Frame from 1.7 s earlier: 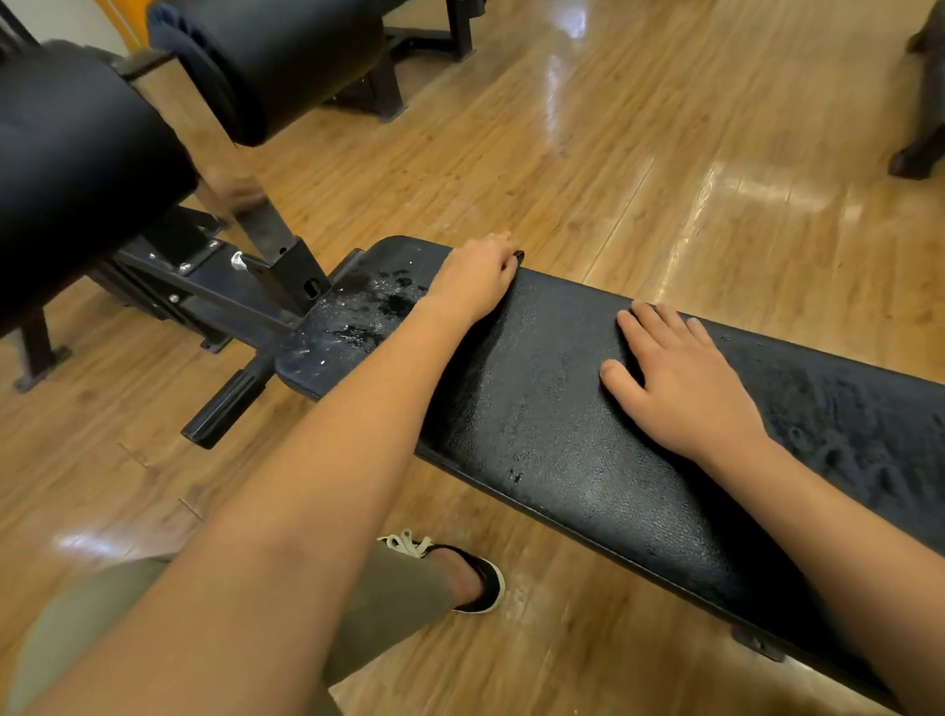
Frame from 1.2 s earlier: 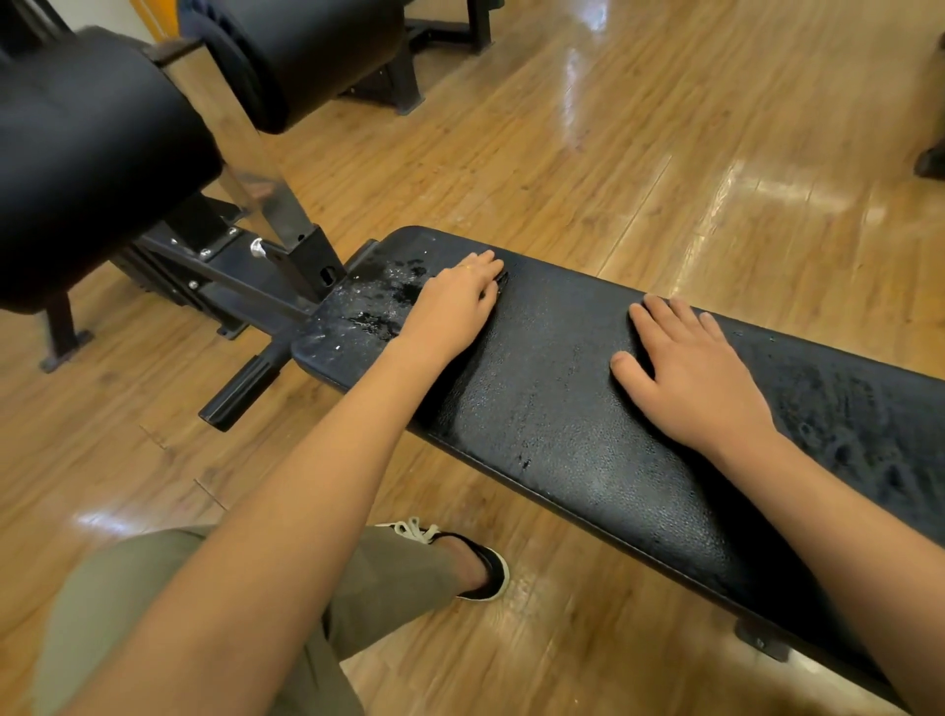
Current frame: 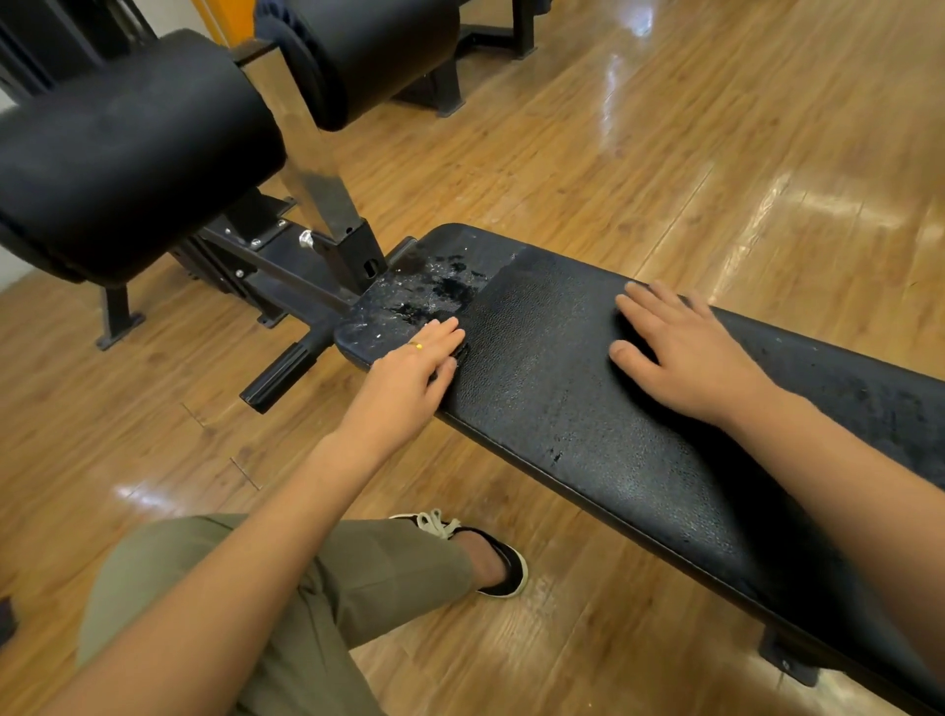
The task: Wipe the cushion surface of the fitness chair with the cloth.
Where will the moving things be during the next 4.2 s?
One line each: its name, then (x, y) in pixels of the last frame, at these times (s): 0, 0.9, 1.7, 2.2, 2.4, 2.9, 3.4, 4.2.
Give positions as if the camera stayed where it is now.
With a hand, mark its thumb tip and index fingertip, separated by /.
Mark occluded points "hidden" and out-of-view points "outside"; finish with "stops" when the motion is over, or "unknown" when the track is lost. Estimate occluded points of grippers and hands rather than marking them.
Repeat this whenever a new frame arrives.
small dark grey cloth: (459, 351) (497, 291) (454, 338) (483, 319) (521, 267) (493, 279) (481, 282) (406, 353)
left hand: (450, 359)/(462, 326) (486, 292)/(497, 272) (442, 344)/(453, 315) (476, 324)/(487, 300) (513, 269)/(522, 255) (481, 281)/(491, 262) (468, 290)/(479, 269) (396, 358)/(401, 326)

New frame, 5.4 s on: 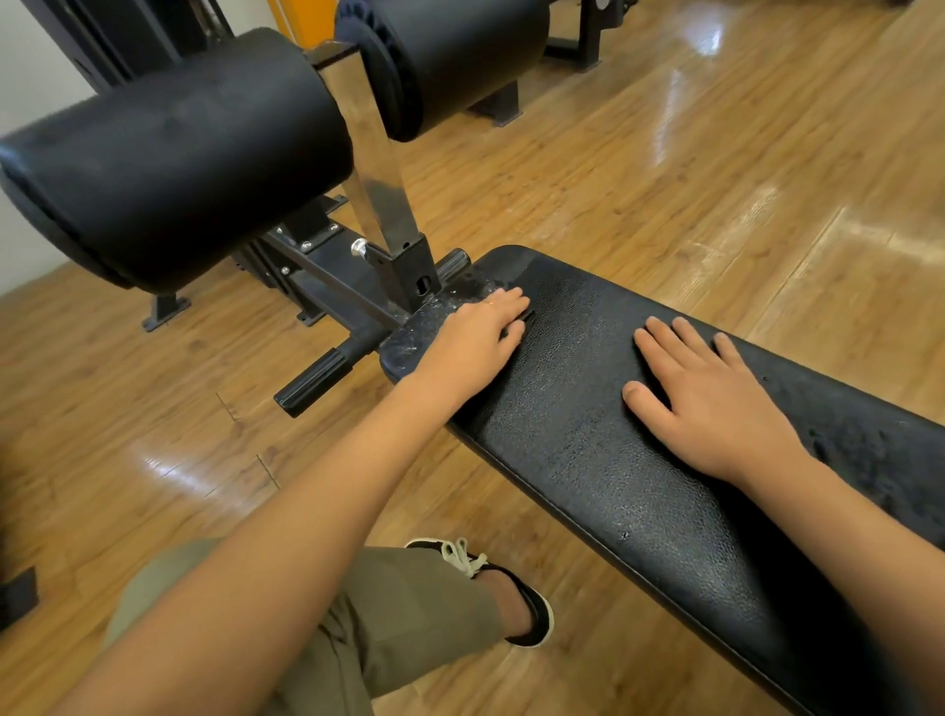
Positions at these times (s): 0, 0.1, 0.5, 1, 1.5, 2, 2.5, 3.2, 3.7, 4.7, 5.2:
small dark grey cloth: (524, 316) (535, 303) (475, 365) (504, 336) (537, 277) (489, 319) (445, 354) (525, 264) (445, 337) (479, 280) (516, 247)
left hand: (517, 321)/(526, 296) (526, 310)/(530, 297) (463, 374)/(477, 340) (495, 339)/(507, 311) (524, 287)/(532, 275) (480, 326)/(492, 301) (437, 361)/(447, 329) (522, 276)/(526, 259) (435, 346)/(445, 312) (471, 279)/(483, 262) (507, 244)/(517, 234)

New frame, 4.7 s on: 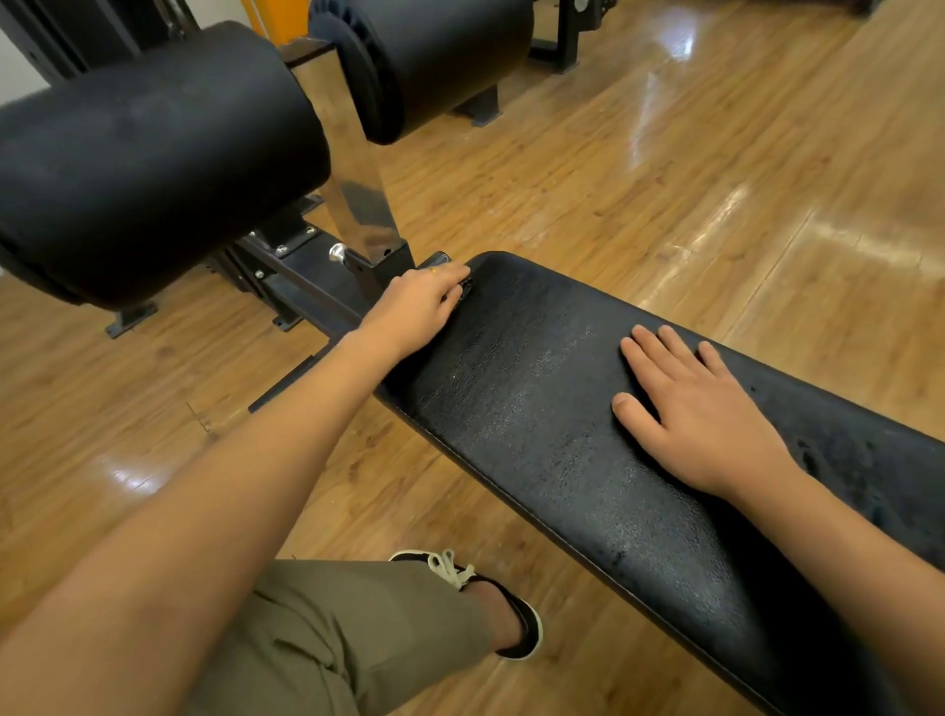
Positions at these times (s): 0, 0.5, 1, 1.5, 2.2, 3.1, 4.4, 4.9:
small dark grey cloth: (464, 288) (501, 254) (401, 327) (384, 386) (476, 458) (537, 515) (580, 570) (572, 593)
left hand: (455, 288)/(467, 269) (491, 251)/(502, 240) (398, 308)/(408, 293) (377, 383)/(351, 369) (454, 456)/(424, 439) (534, 526)/(494, 498) (540, 493)/(539, 440) (540, 497)/(541, 442)
right hand: (621, 391)/(627, 333) (619, 393)/(625, 334) (619, 394)/(626, 335) (621, 397)/(628, 338) (622, 394)/(631, 340) (678, 480)/(668, 421) (618, 649)/(586, 571) (625, 660)/(579, 573)

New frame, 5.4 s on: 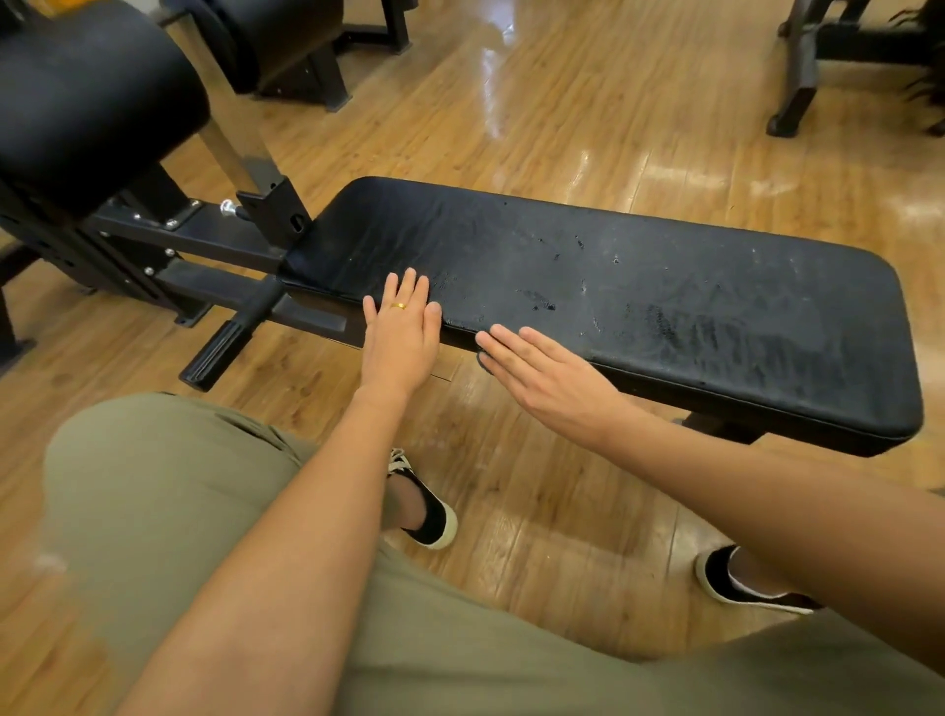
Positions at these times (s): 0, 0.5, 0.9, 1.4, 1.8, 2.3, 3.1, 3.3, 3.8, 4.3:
small dark grey cloth: (484, 359) (565, 385) (690, 418) (799, 446) (914, 425) (918, 398) (913, 303) (915, 297) (899, 273) (772, 230)
left hand: (431, 300)/(422, 273) (551, 291)/(549, 266) (607, 290)/(601, 260) (636, 287)/(635, 257) (637, 287)/(637, 259) (641, 287)/(641, 259) (643, 287)/(642, 259) (643, 287)/(643, 258) (619, 266)/(602, 243) (538, 258)/(516, 248)
right hand: (520, 379)/(484, 339) (604, 408)/(564, 372) (749, 438)/(697, 406) (879, 458)/(811, 424) (912, 450)/outside (936, 404)/outside (912, 301)/(900, 283) (913, 303)/(903, 277) (893, 252)/(866, 244) (772, 228)/(747, 228)

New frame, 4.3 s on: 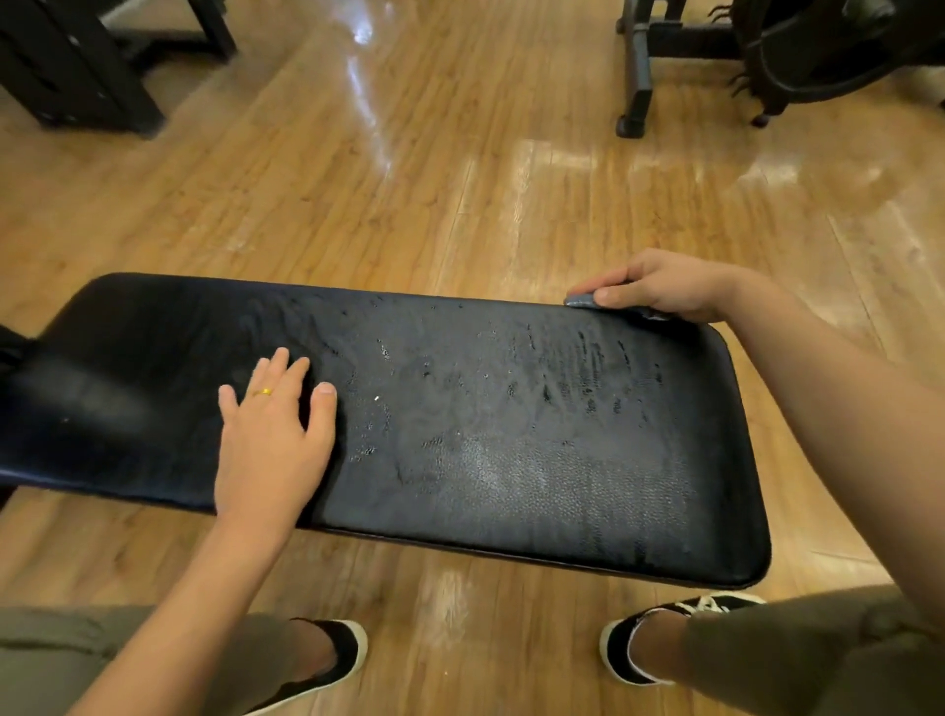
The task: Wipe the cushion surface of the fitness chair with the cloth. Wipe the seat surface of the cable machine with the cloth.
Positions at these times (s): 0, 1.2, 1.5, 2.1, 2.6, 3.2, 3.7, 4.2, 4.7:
small dark grey cloth: (598, 303) (468, 293) (439, 292) (317, 282) (250, 278) (150, 268) (165, 270) (286, 278) (308, 282)
left hand: (322, 387)/(302, 366) (176, 373)/(167, 348) (166, 369)/(165, 349) (161, 371)/(163, 347) (166, 371)/(164, 341) (172, 376)/(174, 348) (167, 373)/(171, 343) (165, 373)/(168, 345) (154, 387)/(168, 359)
right hand: (597, 302)/(574, 301) (479, 299)/(456, 298) (441, 297)/(419, 294) (321, 283)/(306, 283) (254, 275)/(239, 277) (152, 267)/(138, 266) (178, 274)/(160, 272) (287, 287)/(262, 277) (305, 286)/(299, 281)

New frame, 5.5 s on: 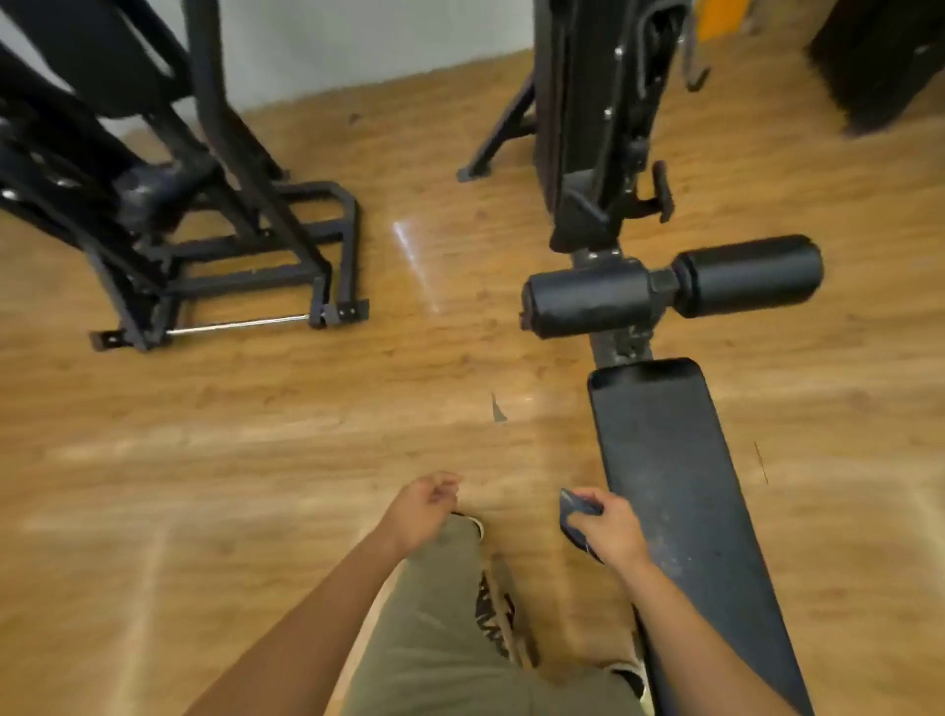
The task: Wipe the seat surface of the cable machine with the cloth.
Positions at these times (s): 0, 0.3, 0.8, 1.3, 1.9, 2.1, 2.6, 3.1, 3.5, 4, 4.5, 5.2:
small dark grey cloth: (579, 518) (375, 398) (290, 302) (149, 247) (72, 220) (79, 185) (152, 151) (205, 158) (197, 158) (205, 158) (203, 159) (168, 184)
left hand: (439, 502)/(452, 490) (247, 490)/(258, 482) (99, 404)/(96, 391) (84, 375)/(77, 369) outside outside/(4, 243) (93, 172)/(105, 169) (142, 175)/(143, 170) stops
right hand: (568, 519)/(564, 503) (368, 402)/(360, 392) (290, 307)/(274, 301) (136, 249)/(130, 245) (68, 220)/(64, 213) (71, 183)/(76, 177) (148, 155)/(153, 148) (206, 160)/(209, 156) (192, 167)/(199, 157) (201, 158)/(211, 157) (195, 167)/(208, 161) (161, 191)/(174, 180)

